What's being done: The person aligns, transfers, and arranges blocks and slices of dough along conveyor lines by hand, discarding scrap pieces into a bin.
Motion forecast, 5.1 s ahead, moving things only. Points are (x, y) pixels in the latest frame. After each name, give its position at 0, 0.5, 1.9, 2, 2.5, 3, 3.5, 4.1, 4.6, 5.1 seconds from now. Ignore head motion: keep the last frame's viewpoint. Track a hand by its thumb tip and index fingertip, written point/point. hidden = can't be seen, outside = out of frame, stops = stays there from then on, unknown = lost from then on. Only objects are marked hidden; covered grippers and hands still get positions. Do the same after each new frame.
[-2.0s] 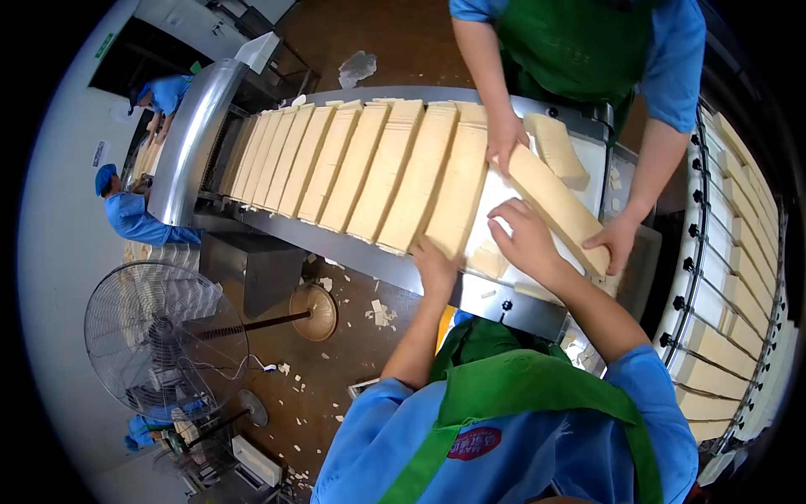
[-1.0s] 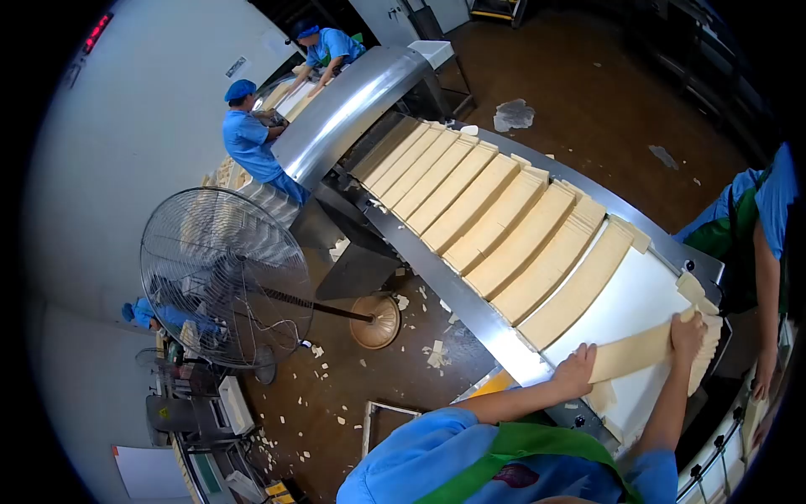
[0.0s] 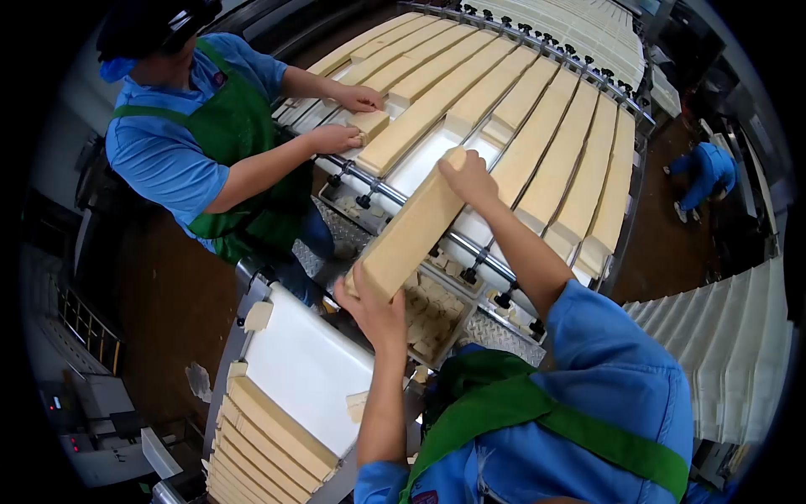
long sliced dough block: (413, 228) (449, 185) (476, 148) (475, 152) (459, 176) (459, 176) (459, 176) hidden hidden hidden
long sliced dough block: (268, 441) (268, 441) (268, 441) (268, 441) (268, 441) (290, 417) (291, 406) (306, 393) (316, 379) (364, 252)
small dough scrap: hidden (407, 230) (390, 310) (393, 328) hidden hidden hidden hidden hidden hidden
flat dough end piece: (358, 406) (358, 406) (358, 406) (358, 406) (387, 375) hidden hidden hidden hidden hidden
left hand: (393, 290)/(355, 264) (422, 239)/(404, 207) (401, 318)/(368, 304) (405, 334)/(373, 321) (390, 401)/(364, 391) (340, 457)/(320, 478) (331, 448)/(312, 464) (335, 446)/(311, 453) (332, 425)/(308, 435) (349, 321)/(302, 316)
right hand: (442, 164)/(468, 157) (477, 133)/(491, 133) (433, 210)/(429, 196) (437, 211)/(433, 197) (411, 261)/(394, 241) (374, 341)/(365, 331) (273, 404)/(258, 386) (250, 379)/(239, 355) (272, 348)/(268, 309) (377, 192)/(411, 165)

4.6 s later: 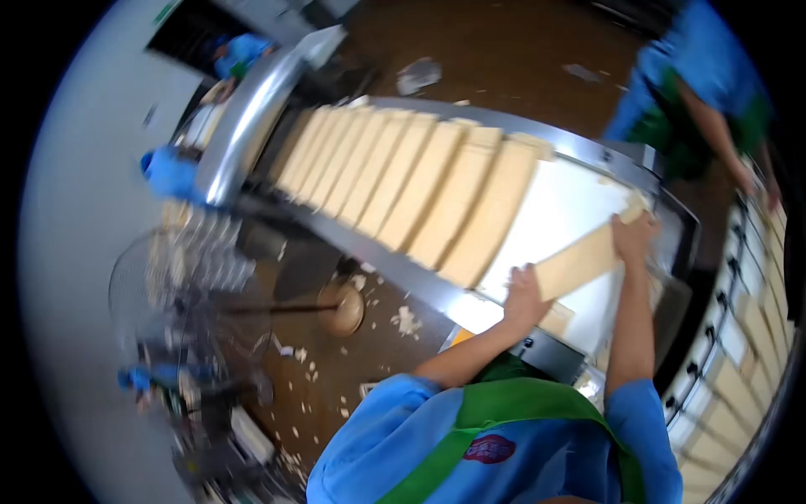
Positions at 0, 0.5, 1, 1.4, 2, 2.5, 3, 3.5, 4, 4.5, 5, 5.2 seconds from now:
long sliced dough block: (579, 262) (723, 339) (736, 336) (739, 344) (753, 349) hidden hidden hidden hidden hidden hidden hidden
long sliced dough block: (456, 199) (456, 199) (456, 199) (456, 199) (456, 199) (456, 199) (513, 213) (518, 221) (536, 246) (626, 300) (618, 485) (623, 482)
left hand: (553, 299)/(530, 267) (679, 330)/(695, 294) (722, 329)/(737, 311) (728, 337)/(741, 325) (710, 340)/(721, 318) (644, 364)/(654, 342) (506, 298)/(473, 279) (503, 296)/(473, 267) (510, 297)/(488, 260) (588, 330)/(599, 295) (587, 486)/(617, 489) (593, 491)/(619, 495)
right hand: (615, 216)/(648, 210) (741, 334)/(745, 352) (750, 344)/(744, 352) (750, 358)/(750, 364) (728, 329)/(734, 321) (730, 331)/(736, 329) (704, 311)/(714, 307) (558, 207)/(578, 187) (559, 184)/(589, 181) (680, 314)/(694, 330) (656, 486)/(650, 489) (661, 484)/(656, 485)

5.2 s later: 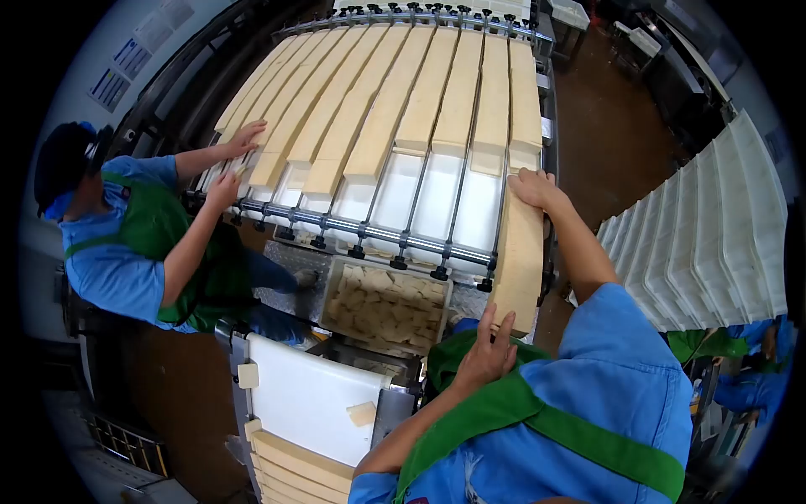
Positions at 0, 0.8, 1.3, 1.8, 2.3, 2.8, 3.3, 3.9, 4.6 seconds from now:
long sliced dough block: (520, 252) (520, 181) (504, 177) (497, 181) hidden hidden hidden hidden (465, 243)
small dough scrap: hidden hidden hidden hidden (365, 433) (365, 433) (362, 424) (335, 416) (354, 405)
left hand: (513, 348)/(510, 313) (523, 285)/(519, 250) (519, 287)/(515, 251) (525, 287)/(523, 255) (493, 255)/(482, 227) (411, 301)/(382, 282) (385, 402)/(359, 402) (359, 383)/(338, 380) (371, 396)/(357, 388)
right hand: (511, 181)/(520, 175) (453, 163)/(450, 147) (411, 139)/(411, 138) (404, 138)/(398, 126) (399, 186)/(383, 178) (470, 249)/(466, 227) (472, 264)/(477, 244) (487, 280)/(500, 262) (371, 316)/(354, 317)

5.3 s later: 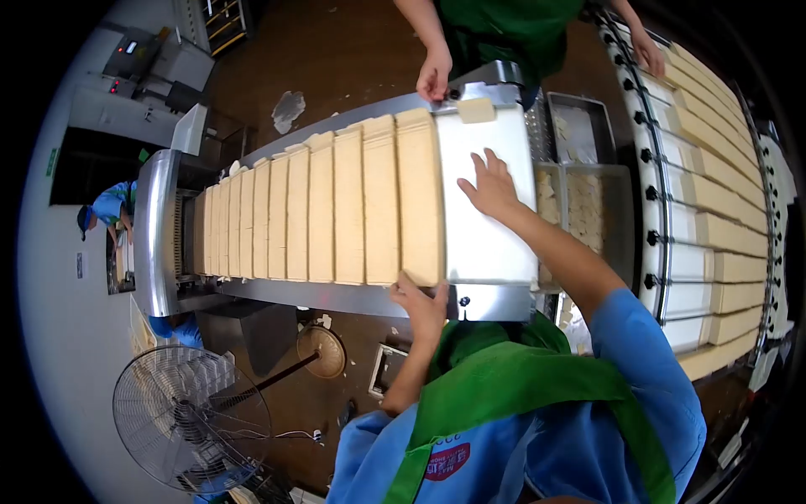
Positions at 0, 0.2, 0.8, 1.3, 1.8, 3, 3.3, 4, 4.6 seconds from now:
long sliced dough block: (419, 198) (418, 197) (469, 209) (616, 242) (680, 349) (715, 337) (705, 338) stops
long sliced dough block: (349, 207) (349, 207) (349, 207) (349, 207) (349, 207) (349, 207) (349, 207) (410, 198) (484, 207)
left hand: (443, 284)/(399, 274) (445, 278)/(402, 265) (456, 273)/(421, 244) (554, 280)/(552, 238) (633, 381)/(661, 354) (618, 285)/(626, 251) (490, 263)/(462, 243) (436, 268)/(394, 258) (469, 260)/(435, 231)
right hand: (463, 182)/(477, 155) (408, 141)/(420, 113) (475, 139)/(477, 118) (658, 224)/(682, 230) (706, 327)/(702, 333) (667, 339)/(669, 335) (653, 299)/(654, 289) (390, 146)/(399, 120) (519, 150)/(549, 135)

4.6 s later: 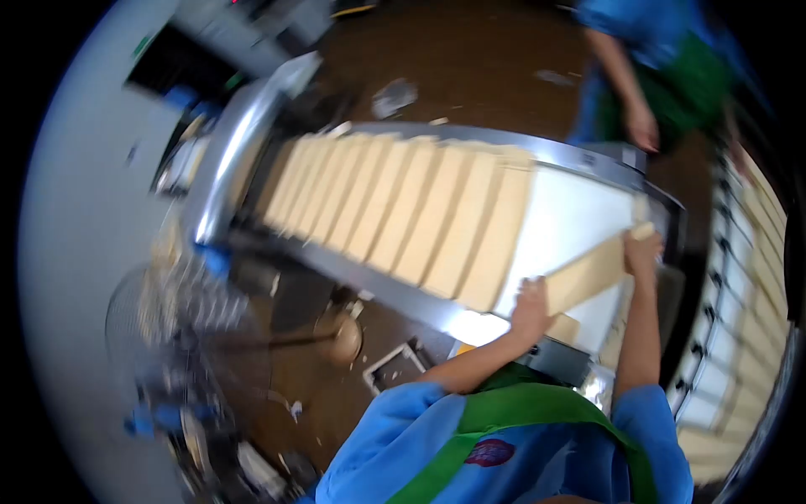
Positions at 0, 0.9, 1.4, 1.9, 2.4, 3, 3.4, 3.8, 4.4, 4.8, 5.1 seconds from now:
long sliced dough block: (588, 275) (702, 415) (717, 426) (719, 418) (719, 418) hidden hidden hidden hidden hidden hidden
long sliced dough block: (461, 227) (461, 227) (461, 227) (461, 227) (502, 233) (518, 239) (568, 262) (629, 286) (705, 370) (711, 378) (716, 379)
small dough scrap: hidden (690, 413) (701, 410) (701, 373) hidden hidden hidden hidden hidden hidden hidden
left hand: (557, 316)/(539, 278) (679, 432)/(702, 408) (691, 422)/(708, 412) (692, 393)/(710, 369) (529, 310)/(495, 292) (519, 307)/(482, 284) (536, 321)/(515, 281) (574, 322)/(576, 285) (682, 379)/(707, 350) (699, 392)/(720, 364) (702, 395)/(720, 370)
right hand: (627, 234)/(653, 231) (722, 410)/(718, 414) (719, 440)/(717, 454) (717, 427)/(717, 442) (655, 313)/(660, 299) (515, 180)/(531, 158) (582, 201)/(611, 188) (674, 264)/(686, 265) (738, 378)/(736, 391) (739, 382)/(734, 389) (739, 388)/(736, 393)

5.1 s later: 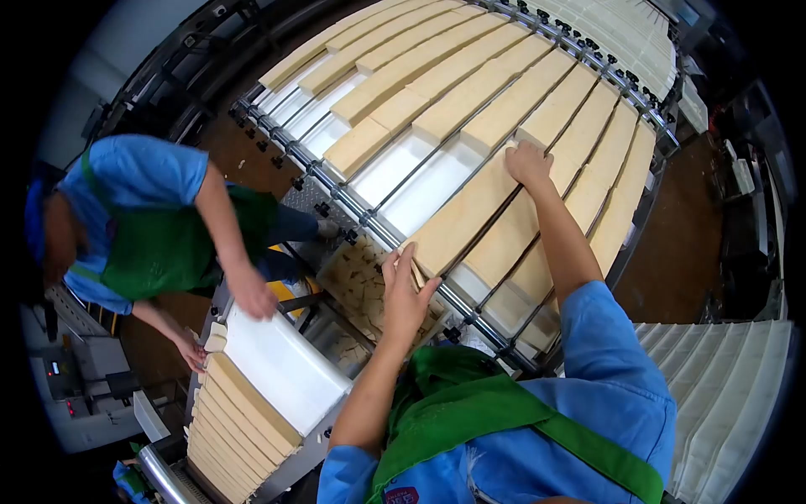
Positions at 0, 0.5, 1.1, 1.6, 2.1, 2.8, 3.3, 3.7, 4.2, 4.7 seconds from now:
long sliced dough block: (463, 212) (472, 205) (495, 179) (495, 179) hidden hidden hidden hidden hidden hidden
long sliced dough block: (244, 416) (244, 416) (244, 416) (244, 416) (270, 383) (283, 367) (306, 339) (339, 287) (417, 201) (442, 173)
square dough slice: (413, 268) (380, 289) (345, 311) hidden hidden hidden hidden hidden hidden hidden
left hand: (437, 283)/(411, 247) (443, 271)/(417, 236) (354, 324)/(326, 305) (316, 397)/(293, 387) (293, 441)/(278, 453) (296, 432)/(276, 438) (297, 420)/(270, 414) (295, 376)/(260, 363) (363, 273)/(347, 243) (352, 267)/(319, 252)
right hand: (511, 149)/(523, 149) (521, 145)/(534, 146) (440, 253)/(440, 238) (442, 240)/(445, 204) (334, 314)/(319, 292) (214, 384)/(204, 360) (250, 321)/(249, 287) (310, 255)/(340, 222) (445, 156)/(470, 144) (384, 236)/(380, 201)

